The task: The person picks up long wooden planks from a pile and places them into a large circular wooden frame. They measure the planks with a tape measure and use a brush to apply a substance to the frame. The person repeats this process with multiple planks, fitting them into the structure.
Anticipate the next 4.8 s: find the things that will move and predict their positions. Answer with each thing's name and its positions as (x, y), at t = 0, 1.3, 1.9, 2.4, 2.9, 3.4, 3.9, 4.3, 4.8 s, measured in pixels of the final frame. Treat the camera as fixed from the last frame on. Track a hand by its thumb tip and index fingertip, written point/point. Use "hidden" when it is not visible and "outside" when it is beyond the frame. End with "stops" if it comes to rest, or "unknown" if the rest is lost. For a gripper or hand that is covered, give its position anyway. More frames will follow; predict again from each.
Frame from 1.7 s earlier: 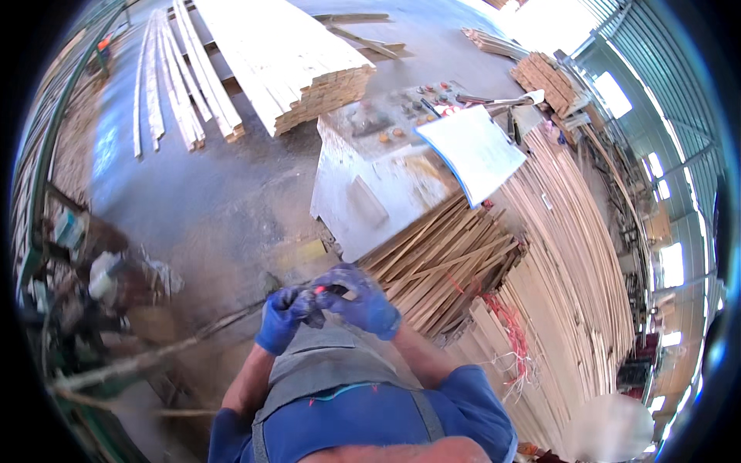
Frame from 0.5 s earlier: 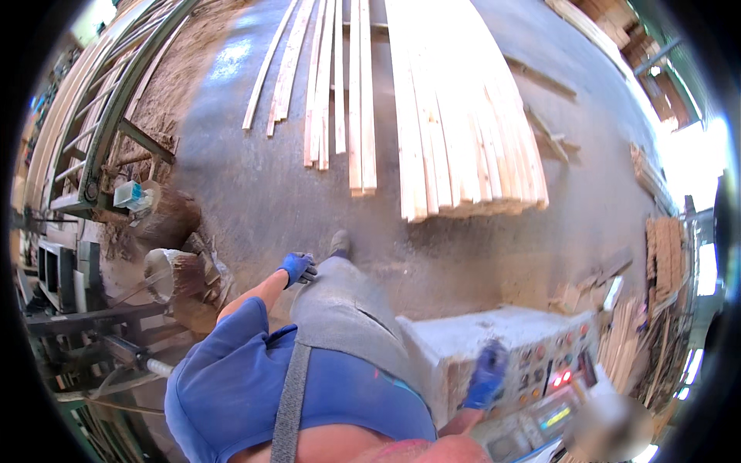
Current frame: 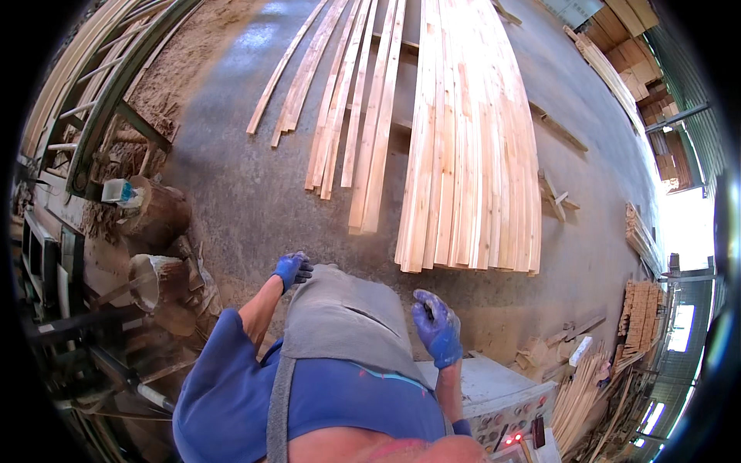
left hand: (301, 252)/(308, 259) (278, 280)/(287, 280) (217, 226)/(226, 228) (218, 226)/(227, 229) (207, 165)/(215, 170) (202, 109)/(206, 114) (200, 135)/(205, 142) (195, 139)/(200, 145) (196, 123)/(201, 129)
right hand: (416, 306)/(418, 294) (376, 168)/(366, 157) (372, 244)/(374, 248) (349, 187)/(352, 195) (349, 149)/(348, 154) (307, 217)/(302, 219) (299, 158)/(296, 164) (293, 156)/(289, 163) (291, 180)/(285, 187)

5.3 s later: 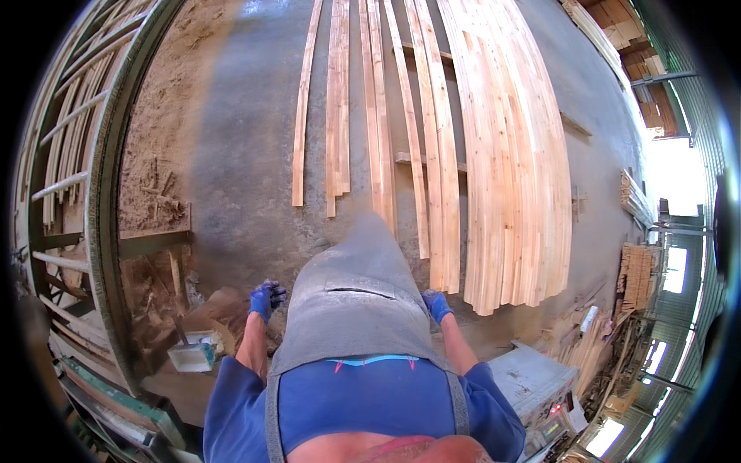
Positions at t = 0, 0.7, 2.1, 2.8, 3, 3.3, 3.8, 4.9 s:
long wooden plank: (431, 133) (431, 133) (431, 133) (426, 184) (428, 185) (414, 154) (354, 141) (253, 35)
left hand: (267, 279)/(276, 284) (302, 271)/(309, 277) (370, 275)/(364, 265) (374, 262)/(371, 252) (373, 265)/(369, 255) (385, 255)/(381, 259) (346, 241)/(346, 248) (194, 180)/(198, 190)
right hand: (417, 299)/(417, 298) (436, 294)/(434, 300) (414, 271)/(410, 275) (436, 289)/(432, 291) (437, 290)/(433, 292) (421, 280)/(413, 284) (372, 300)/(368, 308) (224, 118)/(220, 133)

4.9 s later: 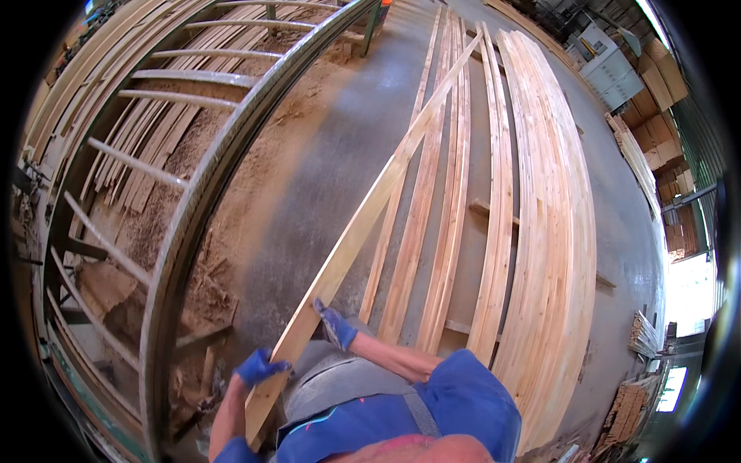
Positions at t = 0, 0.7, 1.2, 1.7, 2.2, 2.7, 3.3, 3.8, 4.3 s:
long wooden plank: (373, 206) (373, 142) (374, 112) (341, 117) (362, 67) (376, 39) (378, 11) (408, 19) (415, 26)
left hand: (288, 367)/(285, 368) (239, 402)/(226, 392) (218, 392)/(210, 400) (216, 281)/(211, 273) (319, 112)/(308, 119) (253, 93)/(237, 101) (213, 49)/(210, 44) (240, 6)/outside outside
right hand: (319, 293)/(308, 298) (382, 177)/(360, 185) (368, 175)/(344, 184) (338, 150)/(315, 158) (322, 130)/(312, 139) (386, 44)/(372, 46) (395, 9)/(378, 5) outside (517, 9)/(510, 1)

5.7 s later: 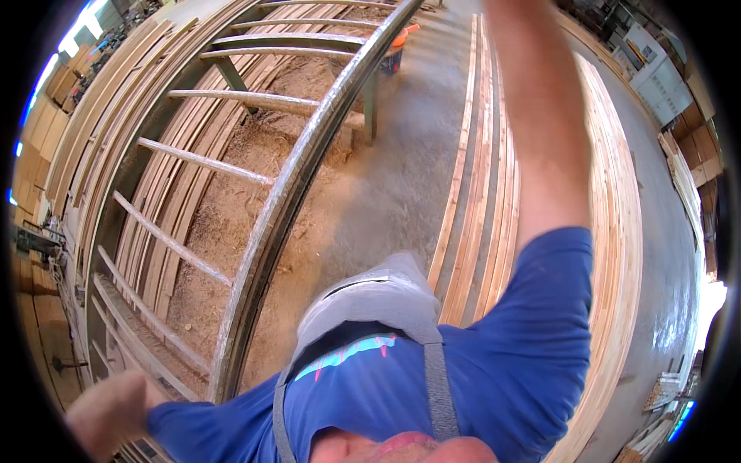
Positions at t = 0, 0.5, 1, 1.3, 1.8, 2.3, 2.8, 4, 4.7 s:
long wooden plank: hidden (238, 53) (299, 45) (297, 78) (319, 98) (325, 91) (311, 105) outside outside

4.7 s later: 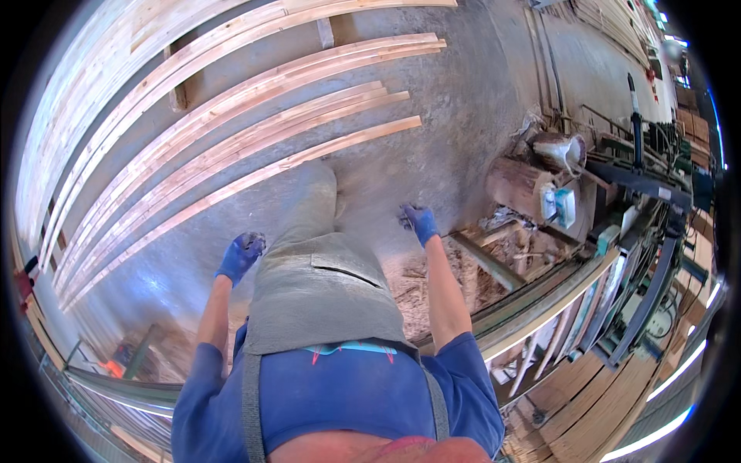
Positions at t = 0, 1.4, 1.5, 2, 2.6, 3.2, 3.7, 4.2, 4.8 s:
long wooden plank: (232, 189) (232, 189) (232, 189) (283, 164) (288, 149) (248, 224) (311, 324) (240, 324) (229, 313)
left hand: (261, 241)/(263, 240) (392, 140)/(380, 133) (394, 139)/(382, 132) (394, 135)/(383, 129) (403, 145)/(394, 149) (313, 198)/(323, 185) (522, 263)/(518, 266) (538, 246)/(536, 251) (515, 229)/(508, 237)
right hand: (402, 204)/(399, 208) (404, 96)/(410, 92) (400, 98)/(404, 93) (410, 116)/(415, 118) (425, 93)/(433, 96) (428, 149)/(436, 155) (339, 293)/(352, 287) (248, 318)/(252, 308) (247, 309)/(254, 304)

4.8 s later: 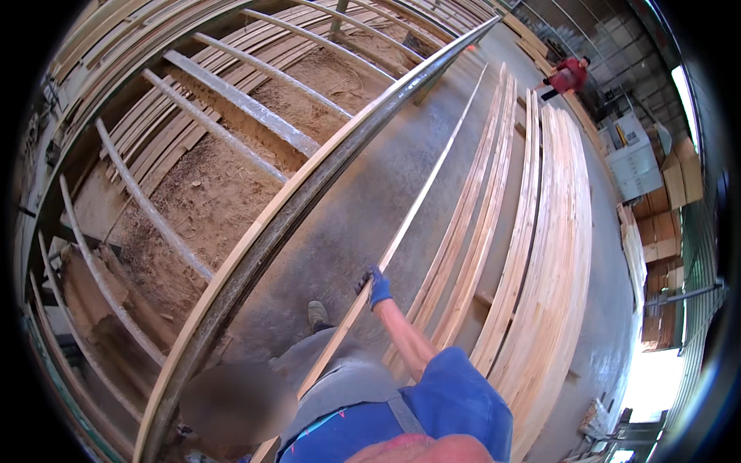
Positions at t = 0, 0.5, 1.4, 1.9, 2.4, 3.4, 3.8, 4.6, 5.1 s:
long wooden plank: (278, 203) (278, 203) (278, 203) (278, 203) (278, 203) (249, 357) (237, 323) (283, 380) (284, 389)
long wooden plank: (388, 255) (348, 252) (219, 192) (151, 237) (160, 293) (221, 338) (183, 285) (259, 368) (265, 376)
left hand: outside/(248, 457) outside (155, 416)/(136, 394) (152, 379)/(142, 373) (161, 384)/(159, 378) (167, 386)/(158, 373) (174, 394)/(165, 380) (175, 396)/(164, 373) (181, 405)/(169, 376)
right hand: (370, 262)/(368, 273) (356, 254)/(356, 265) (250, 167)/(239, 164) (176, 256)/(178, 226) (199, 279)/(218, 274) (205, 264)/(198, 258) (209, 273)/(202, 266) (214, 278)/(210, 264) (213, 283)/(213, 268)

